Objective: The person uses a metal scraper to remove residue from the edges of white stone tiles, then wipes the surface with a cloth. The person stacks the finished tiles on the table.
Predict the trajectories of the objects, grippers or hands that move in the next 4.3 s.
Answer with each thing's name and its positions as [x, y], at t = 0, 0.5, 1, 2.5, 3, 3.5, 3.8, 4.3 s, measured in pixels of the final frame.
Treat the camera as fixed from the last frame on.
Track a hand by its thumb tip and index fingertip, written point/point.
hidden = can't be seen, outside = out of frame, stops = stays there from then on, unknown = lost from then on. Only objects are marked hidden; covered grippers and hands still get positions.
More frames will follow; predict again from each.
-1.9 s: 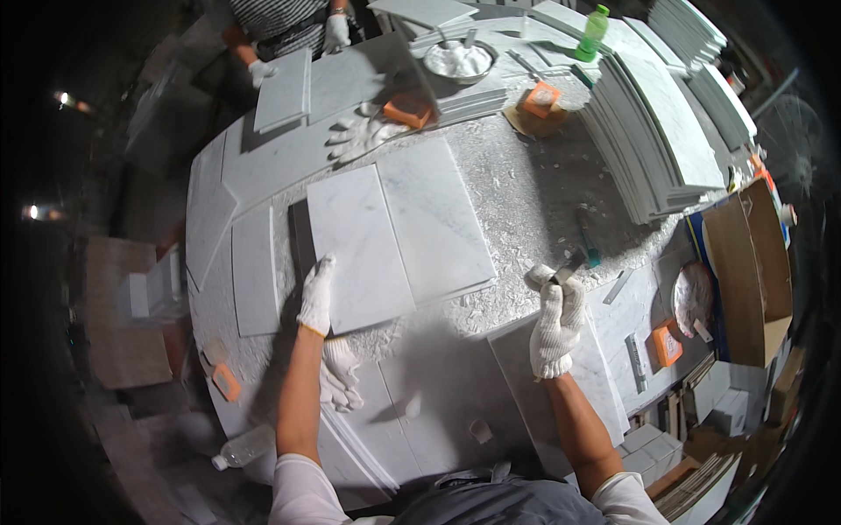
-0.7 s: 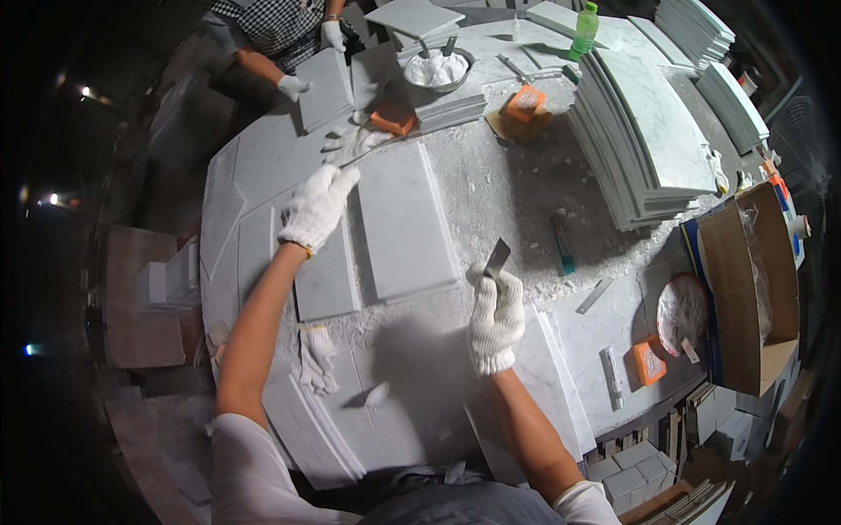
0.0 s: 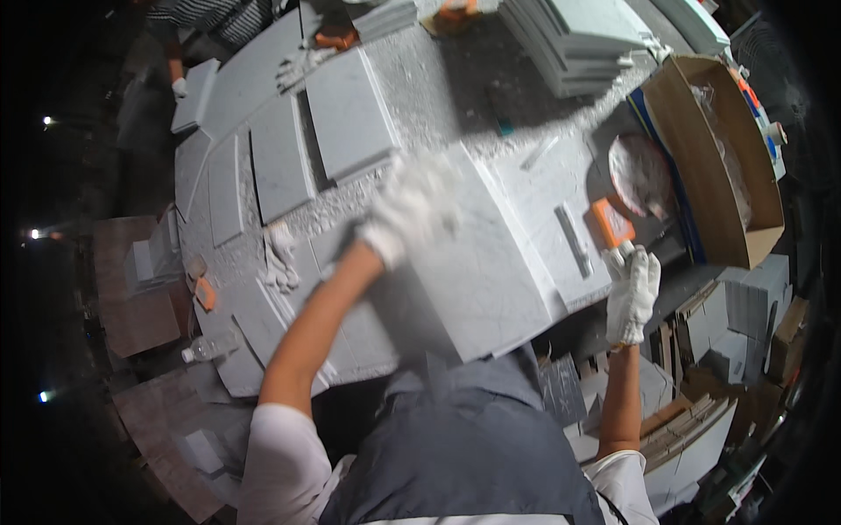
metal scraper blade: [627, 252] [627, 261] [626, 270] [523, 233] [519, 238] [561, 254] [644, 303] [649, 295]
white marble tile: [473, 260] [473, 260] [473, 260] [281, 334] [287, 338] [276, 341] stops
left hand: [456, 219]/[460, 183] [536, 373]/[561, 329] [509, 314]/[532, 307] [279, 374]/[282, 372] [276, 367]/[279, 363] [407, 349]/[384, 315] [487, 273]/[477, 223] [543, 394]/[563, 345]
right hand: [641, 255]/[634, 247] [630, 294]/[625, 287] [607, 287]/[604, 280] [520, 261]/[519, 251] [524, 265]/[514, 249] [543, 278]/[543, 265] [620, 312]/[621, 303] [628, 305]/[626, 300]

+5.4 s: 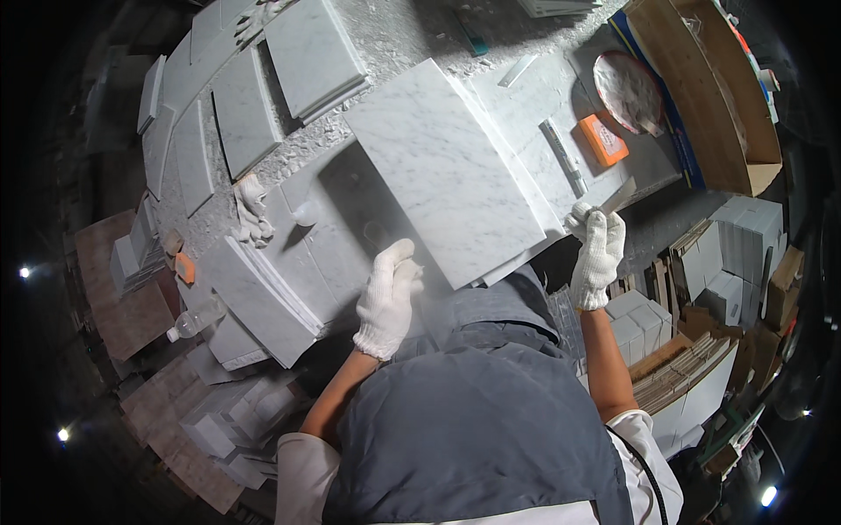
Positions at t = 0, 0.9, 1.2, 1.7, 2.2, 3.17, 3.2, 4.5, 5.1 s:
metal scraper blade: [618, 197] [533, 191] [519, 207] [457, 147] [474, 183] [606, 186] [602, 185] [473, 156] [434, 158]
white marble tile: [444, 175] [437, 171] [431, 176] [423, 178] [420, 177] [432, 168] stops
left hand: [411, 266]/[406, 246] [422, 234]/[415, 233] [410, 229]/[398, 230] [395, 203]/[385, 206] [395, 202]/[385, 209] [506, 247]/[498, 195] [519, 278]/[519, 227] [412, 203]/[417, 205] [418, 203]/[415, 224]
right hand: [597, 214]/[591, 209] [536, 216]/[535, 211] [527, 230]/[532, 219] [480, 172]/[486, 158] [500, 196]/[498, 179] [588, 206]/[578, 202] [584, 207]/[574, 202] [484, 181]/[483, 166] [465, 165]/[459, 156]

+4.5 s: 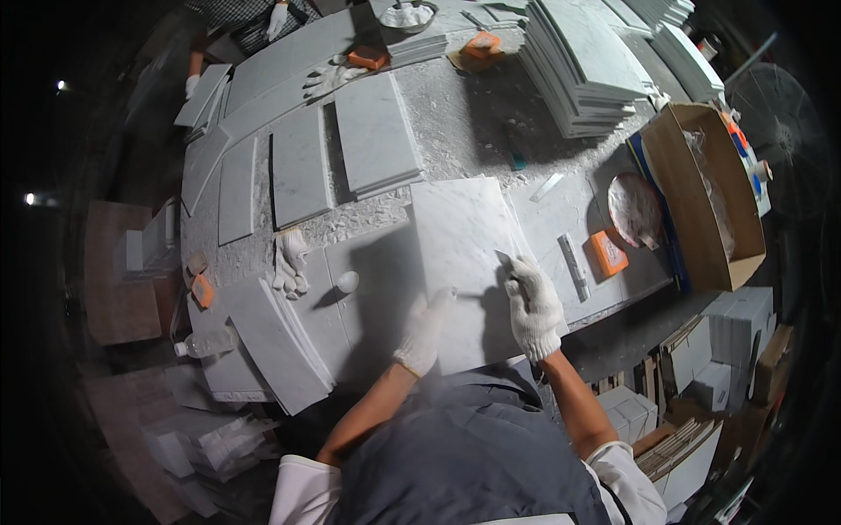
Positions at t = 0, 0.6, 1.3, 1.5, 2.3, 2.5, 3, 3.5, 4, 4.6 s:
metal scraper blade: [506, 261] [475, 259] [474, 214] [504, 263] [563, 275] [538, 253] [520, 261] stops
white marble tile: [467, 269] [465, 270] [463, 275] [463, 270] [456, 256] [374, 200] [315, 169] [320, 162] stops
left hand: [446, 292]/[448, 294] [450, 293]/[443, 309] [449, 294]/[423, 319] [449, 295]/[423, 321] [419, 271]/[427, 276] [328, 214]/[338, 216] [286, 174]/[293, 176] [293, 165]/[298, 168] stops
right hand: [512, 283]/[512, 271] [499, 268]/[496, 261] [500, 227]/[497, 221] [525, 279]/[522, 268] [549, 288]/[551, 275] [535, 273]/[532, 262] [516, 279]/[522, 258] [514, 275]/[523, 257] stops

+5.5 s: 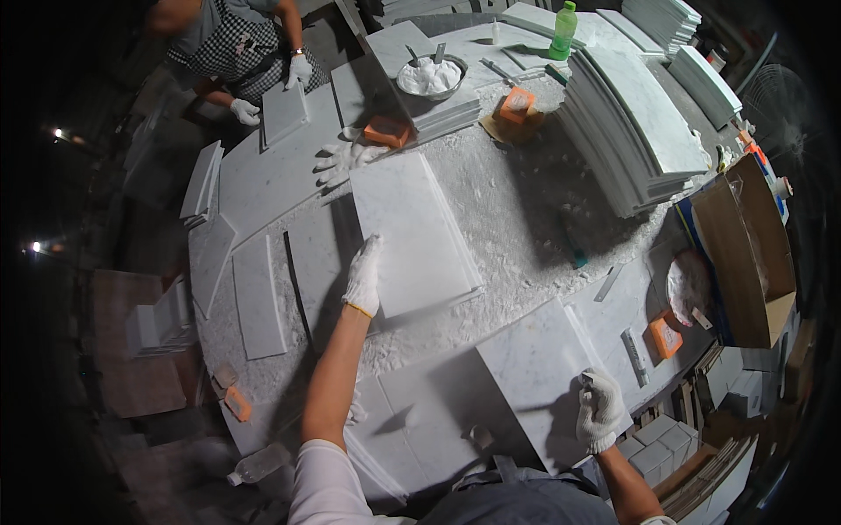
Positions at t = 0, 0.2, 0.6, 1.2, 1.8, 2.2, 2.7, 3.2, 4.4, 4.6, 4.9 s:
metal scraper blade: [582, 382] [583, 381] [586, 373] [661, 374] [684, 381] [672, 384] [677, 383] [666, 382] [689, 311] [672, 306] hidden
left hand: [376, 238]/[381, 238] [381, 236]/[384, 243] [367, 216]/[359, 233] [569, 415]/[575, 369] [596, 466]/[619, 433] [573, 395]/[565, 348] [559, 486]/[563, 483] [569, 453]/[573, 433] [553, 443]/[561, 434] [562, 435]/[567, 424] [563, 391]/[564, 370]
right hand: [589, 391]/[587, 379] [589, 391]/[587, 378] [588, 389]/[590, 372] [647, 389]/[644, 380] [669, 395]/[663, 390] [660, 398]/[654, 392] [662, 399]/[659, 394] [652, 398]/[650, 392] [695, 317]/[695, 311] [680, 311]/[681, 305] [667, 339]/[677, 317]

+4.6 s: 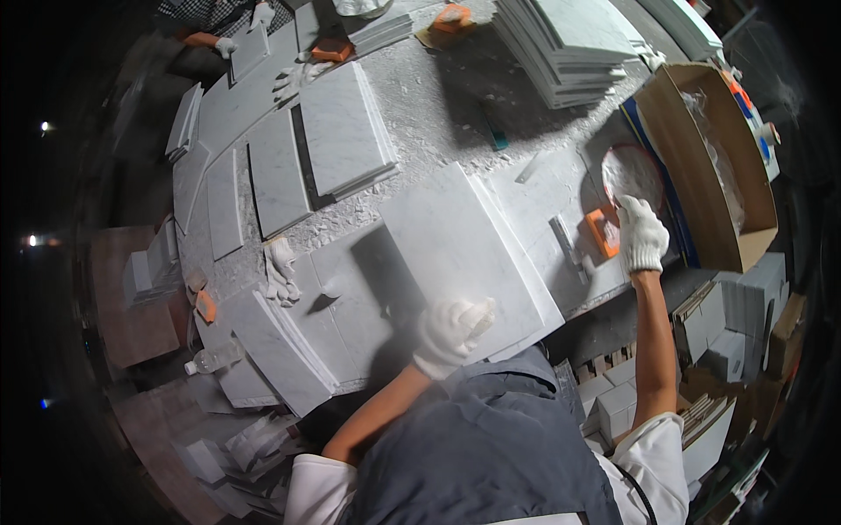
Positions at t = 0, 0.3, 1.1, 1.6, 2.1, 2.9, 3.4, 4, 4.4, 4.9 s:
white marble tile: [460, 262] [458, 264] [466, 264] [452, 266] [467, 275] [477, 263] stops
tan sandpaper sheet: [444, 34] [444, 34] [444, 34] [442, 35] [412, 33] [429, 143] [433, 152] [454, 146] [464, 160] [451, 158]
left hand: [481, 322]/[485, 309] [476, 267]/[473, 241] [490, 247]/[485, 219] [483, 243]/[479, 213] [482, 250]/[480, 222] [499, 281]/[499, 258] [502, 278]/[493, 255] [493, 274]/[489, 266] [495, 275]/[489, 265] [487, 282]/[487, 275]
right hand: [624, 208]/[625, 202] [594, 220]/[602, 195] [490, 132]/[495, 115] [435, 55]/[444, 49] [437, 50]/[436, 39] [446, 183]/[456, 172] [445, 195]/[447, 184] [475, 162]/[470, 153] [469, 213]/[459, 184] [450, 203]/[440, 191]

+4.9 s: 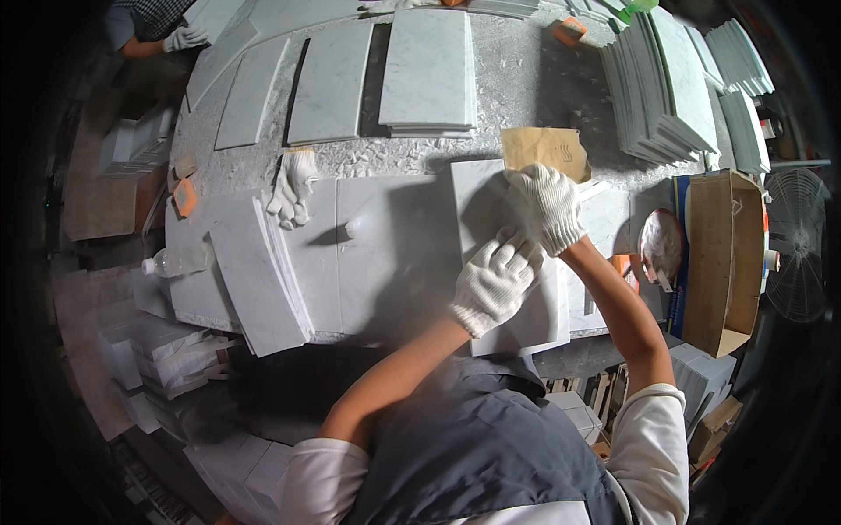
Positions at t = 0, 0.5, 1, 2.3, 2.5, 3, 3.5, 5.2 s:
tan sandpaper sheet: [545, 154] [544, 151] [538, 147] [541, 151] [544, 157] [572, 169] [602, 97] hidden
left hand: [522, 281]/[523, 274] [532, 280]/[533, 262] [536, 280]/[534, 258] [535, 281]/[535, 259] [533, 279]/[534, 258] [531, 275]/[538, 264] [523, 278]/[529, 264] [502, 347]/[513, 326]
right hand: [515, 192]/[509, 176] [522, 184]/[516, 172] [517, 184]/[513, 173] [515, 178]/[509, 168] [515, 182]/[511, 172] [573, 197]/[563, 190] [613, 126]/[612, 107] [563, 319]/[564, 298]

